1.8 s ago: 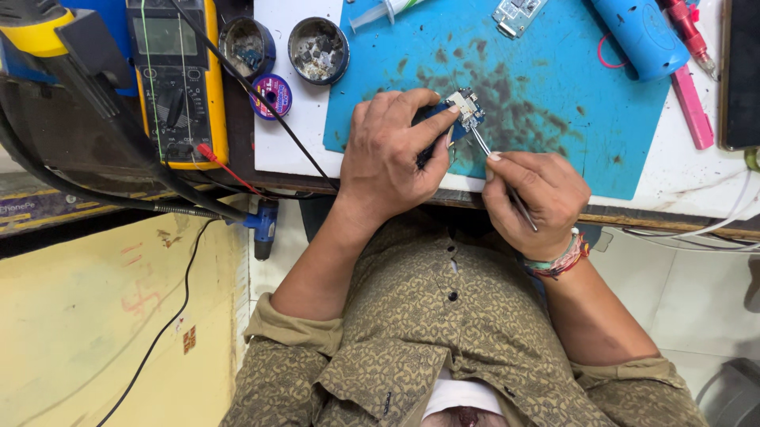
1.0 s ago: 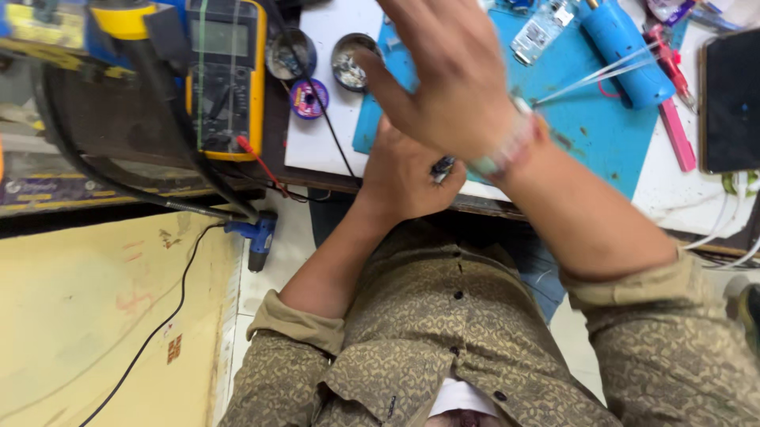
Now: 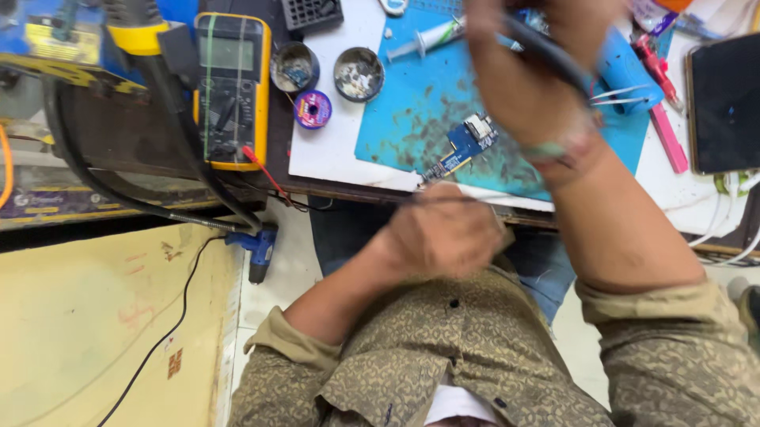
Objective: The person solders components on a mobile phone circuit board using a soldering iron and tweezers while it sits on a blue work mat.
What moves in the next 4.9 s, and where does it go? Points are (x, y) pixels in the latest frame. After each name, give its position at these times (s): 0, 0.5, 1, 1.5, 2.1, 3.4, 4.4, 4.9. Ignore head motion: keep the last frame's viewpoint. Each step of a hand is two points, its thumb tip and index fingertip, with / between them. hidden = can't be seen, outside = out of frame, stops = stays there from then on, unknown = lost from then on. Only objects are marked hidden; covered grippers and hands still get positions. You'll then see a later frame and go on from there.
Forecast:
soldering iron: (540, 47) (586, 213) (567, 217) (538, 217) stops
blue phone circuit board: (463, 145) (475, 131) (470, 130) stops
left hand: (494, 245)/(494, 233) (471, 156)/(468, 139) (467, 165)/(468, 145) stops
right hand: (522, 14)/(533, 12) (572, 208)/(579, 198) (547, 194)/(560, 183) (515, 192)/(526, 187) stops

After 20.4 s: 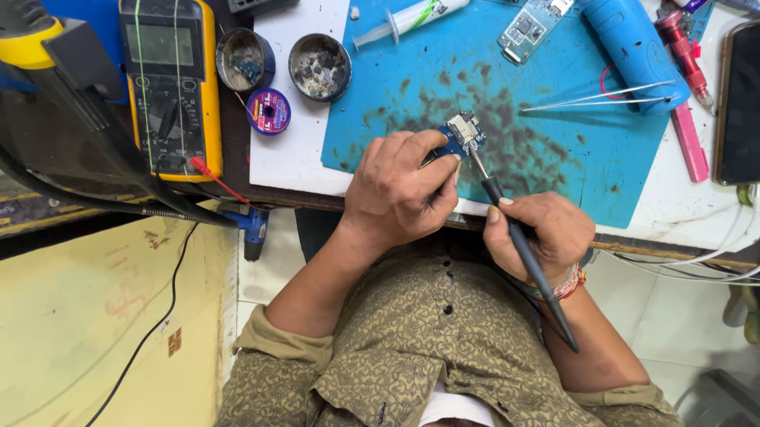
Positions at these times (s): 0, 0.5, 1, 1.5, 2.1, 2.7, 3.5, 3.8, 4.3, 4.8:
soldering iron: (518, 236) (524, 231) (526, 231) (520, 233) (520, 234) (517, 236) (531, 235) (535, 233) (536, 237) (529, 235)
blue phone circuit board: (452, 142) (453, 141) (453, 142) (454, 142) (455, 141) (454, 142) (456, 139) (450, 146) (469, 161) (471, 167)
left hand: (452, 176)/(453, 159) (453, 175)/(454, 158) (453, 175)/(454, 158) (452, 174)/(454, 158) (452, 175)/(454, 158) (454, 174)/(455, 158) (449, 173)/(449, 149) (441, 203)/(422, 158) (459, 172)/(471, 122) (461, 166)/(466, 142)
right hand: (498, 204)/(511, 203) (504, 199)/(517, 198) (504, 199)/(517, 197) (500, 202)/(512, 202) (499, 202)/(511, 200) (495, 205)/(507, 203) (509, 205)/(521, 200) (513, 202)/(527, 194) (511, 201)/(527, 200) (502, 199)/(518, 197)

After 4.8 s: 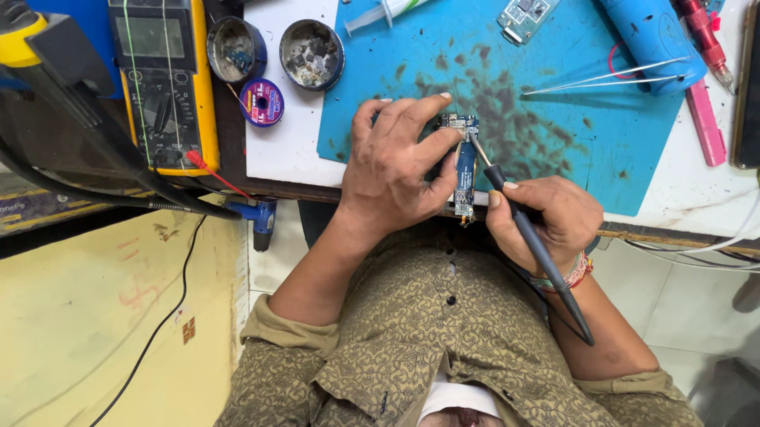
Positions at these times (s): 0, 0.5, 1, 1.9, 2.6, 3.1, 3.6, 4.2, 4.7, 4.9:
soldering iron: (525, 225) (521, 223) (521, 225) (524, 228) (523, 228) (537, 230) outside outside outside hidden
black smartphone: (748, 90) (748, 90) (748, 90) (748, 90) (748, 90) (748, 90) outside outside outside outside
right hand: (496, 190)/(513, 187) (493, 189)/(509, 186) (493, 189)/(509, 186) (496, 192)/(511, 191) (495, 193)/(509, 191) (514, 194)/(525, 187) (734, 101)/(722, 99) (741, 105)/(747, 102) outside/(748, 97) outside/(749, 104)

